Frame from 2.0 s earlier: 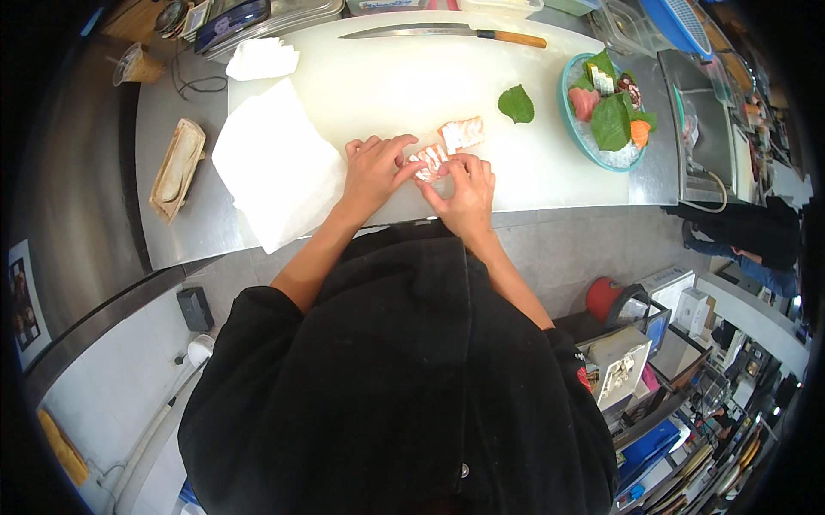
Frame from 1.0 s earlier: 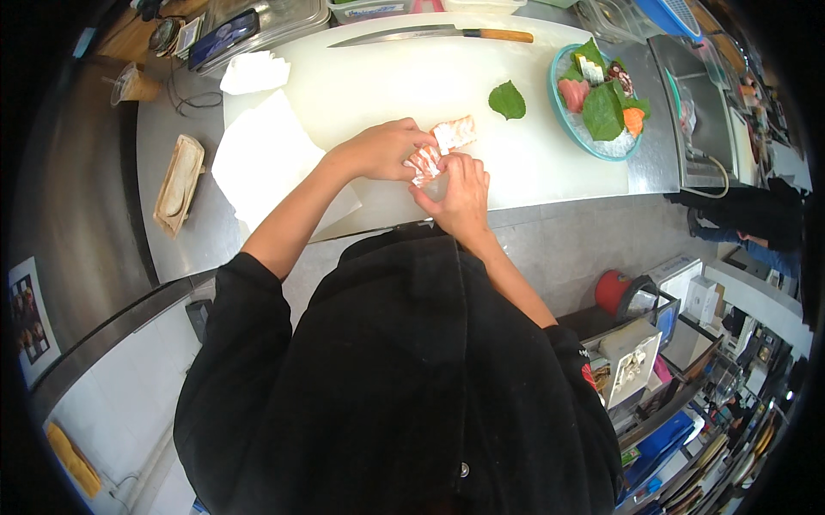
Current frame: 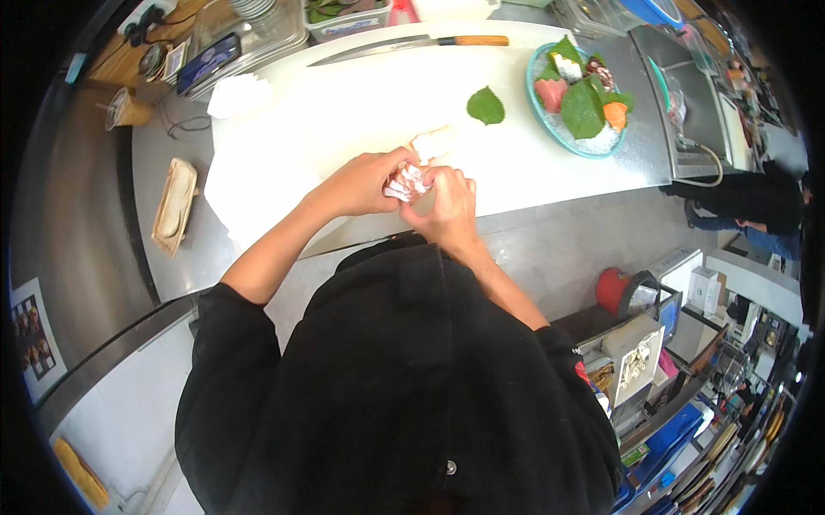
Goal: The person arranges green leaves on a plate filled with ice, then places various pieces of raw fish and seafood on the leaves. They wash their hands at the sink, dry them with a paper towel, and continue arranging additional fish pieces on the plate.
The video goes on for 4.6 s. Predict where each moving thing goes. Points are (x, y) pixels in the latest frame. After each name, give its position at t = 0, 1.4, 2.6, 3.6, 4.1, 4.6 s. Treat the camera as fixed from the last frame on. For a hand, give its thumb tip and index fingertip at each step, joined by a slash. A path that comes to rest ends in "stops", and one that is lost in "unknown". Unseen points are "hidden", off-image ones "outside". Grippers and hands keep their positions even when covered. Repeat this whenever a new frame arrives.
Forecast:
sliced salmon belly portion: (406, 183) (571, 127) (565, 130) (617, 134) (611, 138) (607, 141)
left hand: (396, 204)/(414, 169) (550, 115)/(569, 98) (547, 127)/(562, 103) (563, 130)/(574, 123) (550, 132)/(568, 135) (559, 134)/(564, 128)
right hand: (408, 203)/(424, 180) (555, 141)/(583, 131) (552, 138)/(571, 115) (603, 128)/(609, 122) (599, 137)/(608, 129) (596, 137)/(605, 132)

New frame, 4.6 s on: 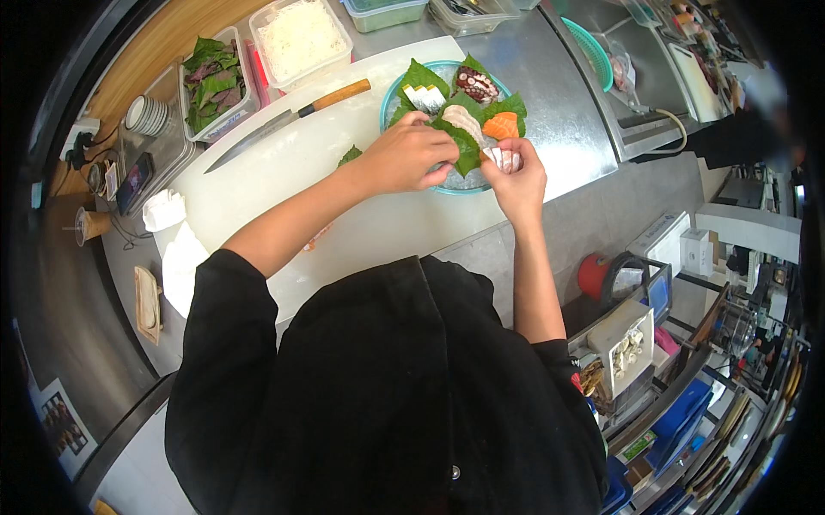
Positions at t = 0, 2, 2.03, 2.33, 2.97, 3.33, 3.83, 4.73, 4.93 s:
sliced salmon belly portion: (503, 160) (292, 274) (292, 275) (296, 274) (297, 278) (312, 253) (458, 166) (444, 158) (445, 158)
large green shiso leaf: (463, 148) (443, 141) stops
left hand: (440, 173)/(443, 165) (294, 285)/(290, 249) (295, 285)/(292, 248) (298, 285)/(306, 255) (298, 291)/(302, 263) (310, 274)/(320, 236) (438, 178)/(460, 152) (423, 170)/(424, 145) (434, 170)/(428, 148)
right hand: (487, 160)/(500, 149) (308, 262)/(303, 241) (308, 263)/(302, 242) (310, 268)/(310, 248) (306, 288)/(309, 261) (320, 271)/(329, 243) (446, 184)/(475, 162) (458, 177)/(462, 170) (458, 175)/(464, 168)

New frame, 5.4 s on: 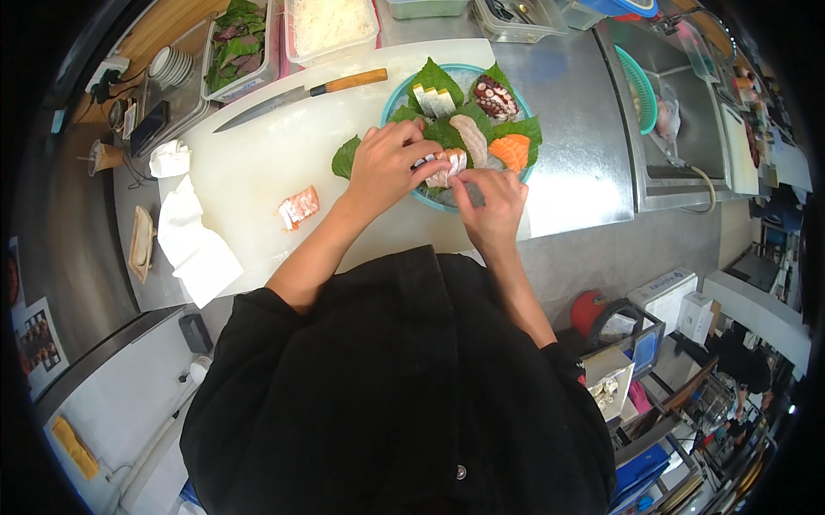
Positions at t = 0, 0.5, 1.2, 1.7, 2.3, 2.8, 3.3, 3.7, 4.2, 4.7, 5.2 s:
sliced salmon belly portion: (299, 207) (299, 207) (299, 207) (299, 207) (304, 206) (300, 208) (323, 203) (320, 200) (317, 199) (304, 203) (314, 205)
left hand: (444, 169)/(438, 149) (267, 168)/(266, 158) (262, 215)/(263, 204) (275, 216)/(280, 201) (297, 208)/(333, 184) (304, 217)/(322, 192) (326, 214)/(341, 184) (323, 216)/(332, 180) (326, 214)/(335, 179) (290, 192)/(305, 159) (322, 214)/(333, 181)
right hand: (452, 182)/(460, 177) (443, 199)/(461, 187) (411, 249)/(411, 247) (580, 203)/(626, 188) (314, 219)/(330, 188) (332, 224)/(342, 204) (333, 234)/(344, 225) (338, 224)/(344, 220) (342, 238)/(347, 239) (319, 222)/(318, 208) (325, 218)/(325, 172)

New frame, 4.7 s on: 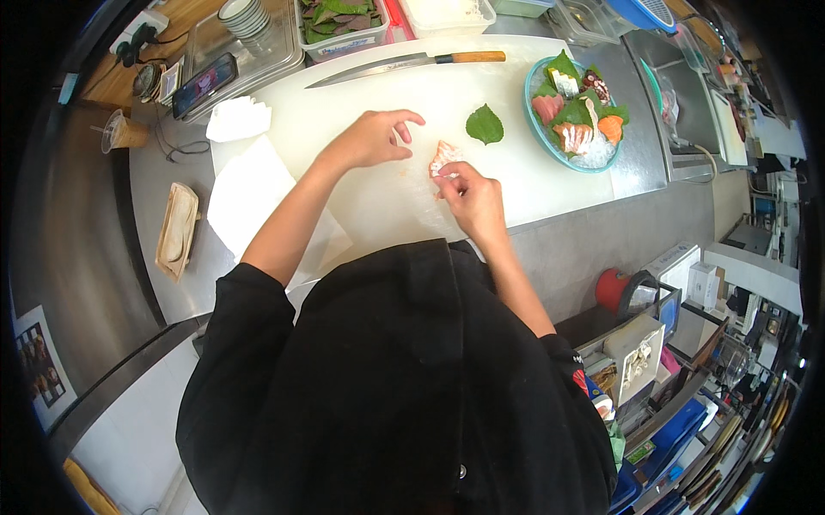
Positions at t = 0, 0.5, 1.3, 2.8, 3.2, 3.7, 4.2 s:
left hand: (405, 156)/(422, 124) (438, 181)/(450, 148) (446, 187)/(454, 148) (461, 172)/(459, 158) (461, 170)/(462, 159) (465, 162)/(472, 144) (456, 165)/(465, 146)
right hand: (443, 186)/(440, 173) (444, 184)/(452, 136) (459, 188)/(462, 182) (445, 189)/(477, 161) (445, 189)/(476, 160) (446, 188)/(479, 157) (445, 189)/(477, 154)

